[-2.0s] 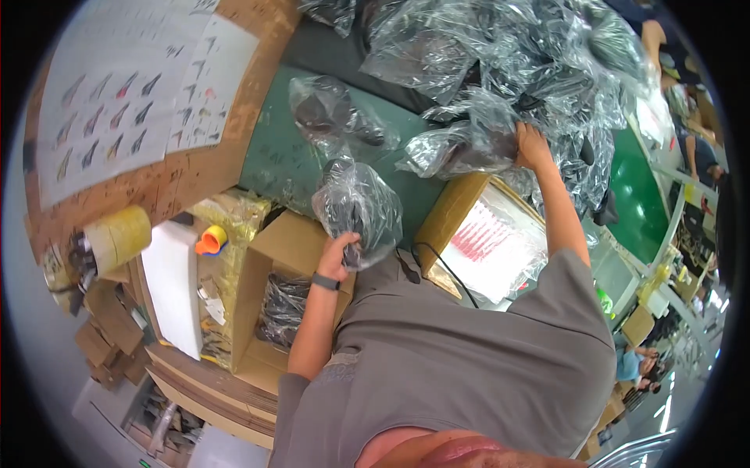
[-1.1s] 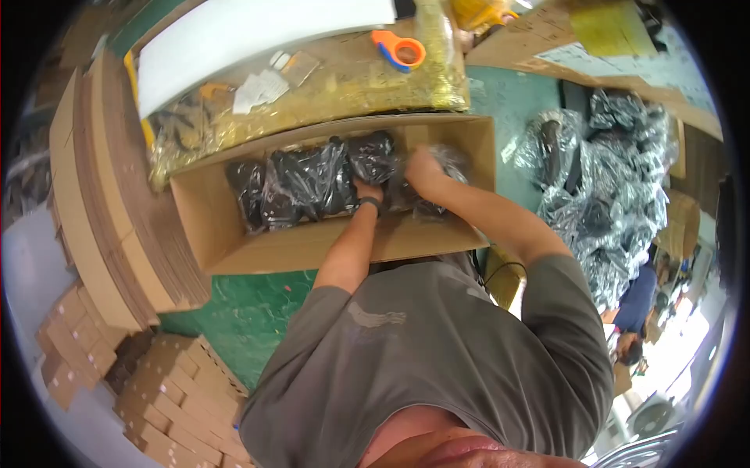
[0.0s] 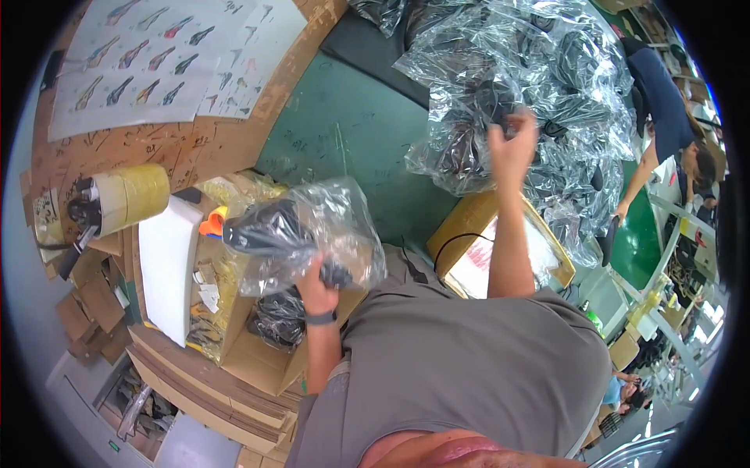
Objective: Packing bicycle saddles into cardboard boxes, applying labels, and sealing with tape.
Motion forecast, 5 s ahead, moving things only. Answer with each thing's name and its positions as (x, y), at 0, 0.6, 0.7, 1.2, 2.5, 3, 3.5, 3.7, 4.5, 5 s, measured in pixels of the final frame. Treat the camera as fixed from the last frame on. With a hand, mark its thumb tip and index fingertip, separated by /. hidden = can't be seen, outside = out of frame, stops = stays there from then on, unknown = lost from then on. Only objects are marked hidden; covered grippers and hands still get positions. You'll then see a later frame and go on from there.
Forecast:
bagged black saddle: (295, 278) (286, 295) (286, 295) (286, 295) (286, 295) hidden hidden hidden hidden hidden
bagged black saddle: (291, 236) (308, 277) (328, 246) (350, 194) (295, 262) (295, 262) hidden hidden hidden hidden
bagged black saddle: (490, 108) (397, 112) (363, 156) (399, 176) (401, 184) (365, 192) (261, 336) (285, 358) (273, 360) (262, 328)
bagged black saddle: (451, 154) (451, 154) (451, 154) (451, 154) (451, 154) (451, 154) (441, 143) (402, 136) (266, 326) (280, 315)
white foam sheet: (168, 269) (168, 269) (168, 269) (168, 269) (171, 264) (264, 306) (296, 280) stops
left hand: (323, 258)/(307, 246) (322, 304)/(316, 290) (337, 271)/(334, 257) (371, 211)/(355, 222) (188, 236)/(187, 230) (313, 297)/(314, 295) (316, 340)/(308, 325) (318, 365)/(305, 344) (260, 356)/(262, 356) (275, 340)/(264, 334)
right hand: (491, 136)/(509, 118) (423, 145)/(430, 117) (398, 178)/(399, 142) (411, 207)/(421, 171) (402, 215)/(421, 192) (381, 215)/(391, 204) (467, 172)/(486, 123) (433, 159)/(432, 110) (305, 340)/(295, 320) (304, 324)/(300, 317)

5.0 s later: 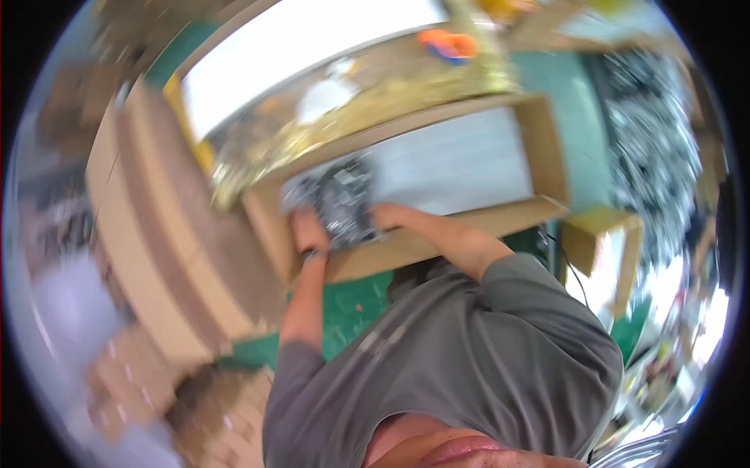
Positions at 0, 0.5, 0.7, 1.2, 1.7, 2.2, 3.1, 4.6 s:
bagged black saddle: (307, 201) (309, 218) stops
bagged black saddle: hidden (621, 170) (607, 172) (636, 177) (573, 132) (444, 190) (385, 198) hidden
bagged black saddle: hidden hidden hidden hidden (632, 234) (651, 182) (424, 176) hidden
left hand: (310, 226)/(300, 211) (484, 202)/(481, 172) (541, 202)/(547, 177) (626, 199)/(616, 181) (608, 164)/(603, 164) (425, 195)/(426, 179) (415, 202)/(393, 176) (583, 220)/(566, 190)
right hand: (370, 226)/(364, 217) (629, 190)/(631, 184) (613, 212)/(622, 200) (642, 189)/(652, 184) (609, 236)/(611, 223) (657, 234)/(660, 226) (482, 218)/(473, 198) (639, 254)/(635, 252)

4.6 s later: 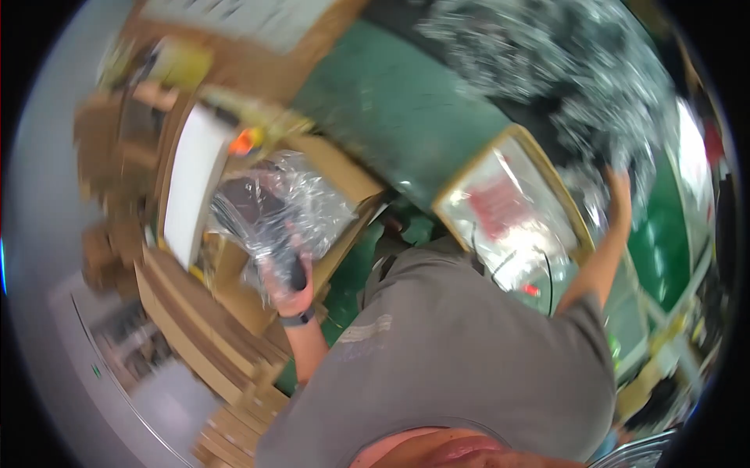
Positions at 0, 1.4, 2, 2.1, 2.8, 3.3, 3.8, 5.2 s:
bagged black saddle: (272, 219) (308, 216) stops
bagged black saddle: (604, 135) (319, 194) (319, 194) (319, 194) (319, 194) (319, 194) (336, 179) (334, 187)
bagged black saddle: hidden (610, 184) (605, 180) (610, 181) (349, 146) (300, 160) (322, 197) (307, 105)
left hand: (262, 260)/(277, 230) (361, 219)/(350, 195) (425, 232)/(435, 217) (423, 235)/(432, 220) (343, 255)/(288, 154) (318, 255)/(303, 223) (344, 181)/(330, 162) (287, 231)/(272, 237)
right hand: (610, 169)/(606, 168) (588, 196)/(588, 188) (567, 206)/(567, 189) (573, 214)/(571, 201) (410, 195)/(305, 84) (314, 197)/(318, 181) (323, 211)/(326, 188) (288, 67)/(295, 51)

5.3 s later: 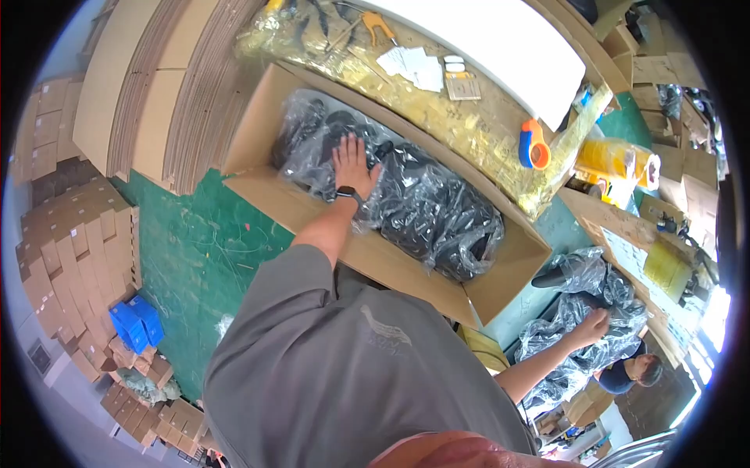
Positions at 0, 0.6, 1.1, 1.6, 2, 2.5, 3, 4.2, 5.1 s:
orange and blue tape dispenser: (533, 145) (533, 145) (533, 145) (533, 145) (533, 145) (536, 153) (455, 217) (343, 281) (277, 222)
left hand: (383, 163)/(362, 138) (312, 133)/(288, 119) (268, 215)/(294, 178) (325, 155)/(308, 116) (368, 181)/(371, 150) (386, 186)/(410, 144) (393, 189)/(424, 144) (379, 198)/(408, 147) (241, 184)/(257, 174)
right hand: (601, 307)/(602, 305) (473, 205)/(497, 228) (427, 301)/(463, 279) (474, 187)/(491, 174) (430, 228)/(450, 211) (526, 163)/(535, 152) (430, 225)/(450, 223) (340, 278)/(356, 272) (290, 254)/(282, 223)

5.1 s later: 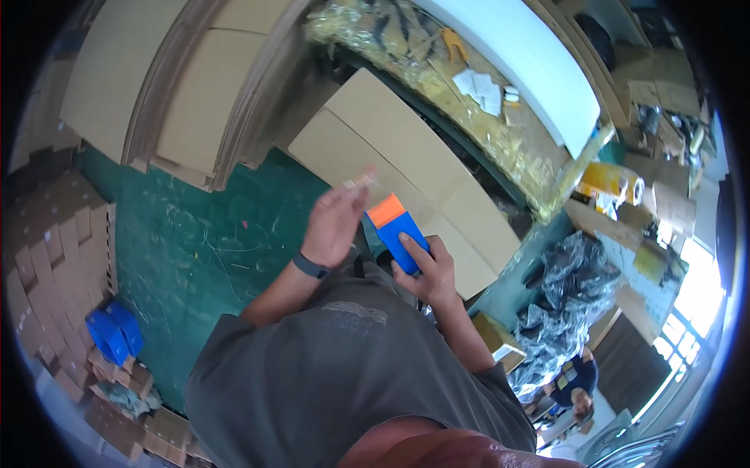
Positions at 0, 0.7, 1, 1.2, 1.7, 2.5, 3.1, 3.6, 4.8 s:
orange and blue tape dispenser: (398, 232) (357, 129) (470, 267) (474, 268) (472, 278) (550, 176) stops
small white label: hidden hidden hidden hidden hidden (463, 81) (485, 78) (512, 312) (511, 299)
left hand: (350, 190)/(366, 179) (334, 91)/(320, 89) (397, 161)/(383, 134) (456, 225)/(452, 198) (466, 226)/(460, 201) (478, 103)/(468, 96) (483, 71)/(479, 71) (517, 305)/(523, 304) (505, 306)/(502, 304)
right hand: (399, 262)/(404, 232) (353, 149)/(355, 131) (466, 281)/(468, 262) (471, 283)/(473, 267) (465, 282)/(469, 272) (490, 274)/(500, 257) (466, 315)/(473, 306) (519, 312)/(516, 309) (519, 304)/(520, 303)

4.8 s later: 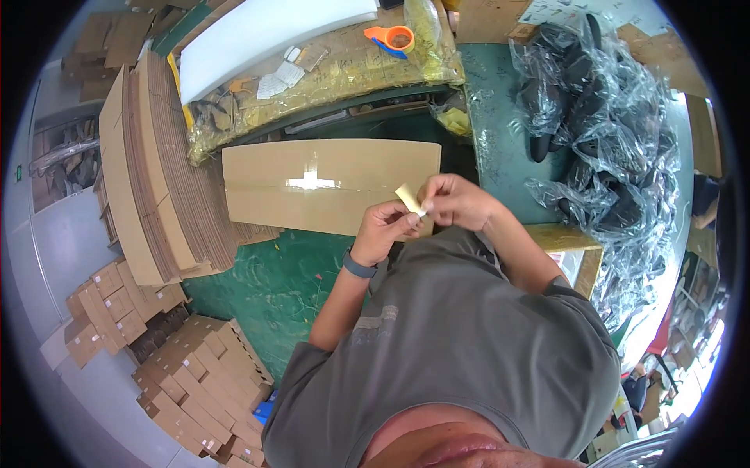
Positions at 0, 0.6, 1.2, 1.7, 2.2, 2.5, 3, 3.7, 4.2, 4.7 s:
small white label: (411, 202) (365, 198) (388, 215) (403, 227) (397, 197) (382, 200) (392, 201) (367, 227) (428, 196) (432, 162)
yellow label backing paper: (407, 197) (358, 187) (390, 196) (407, 208) (397, 184) (389, 184) (394, 186) (461, 118) hidden hidden
left hand: (411, 216)/(414, 216) (362, 211)/(365, 210) (392, 215)/(389, 210) (411, 227)/(405, 221) (396, 211)/(395, 206) (392, 204)/(390, 199) (387, 207)/(388, 204) (368, 234)/(369, 233) (413, 194)/(427, 183) (385, 229)/(392, 206)
right hand: (428, 201)/(433, 199) (385, 183)/(378, 173) (410, 212)/(400, 204) (421, 221)/(415, 216) (418, 187)/(414, 191) (406, 200)/(399, 193) (406, 179)/(402, 180) (457, 115)/(462, 108) (441, 184)/(429, 187) (443, 160)/(455, 159)

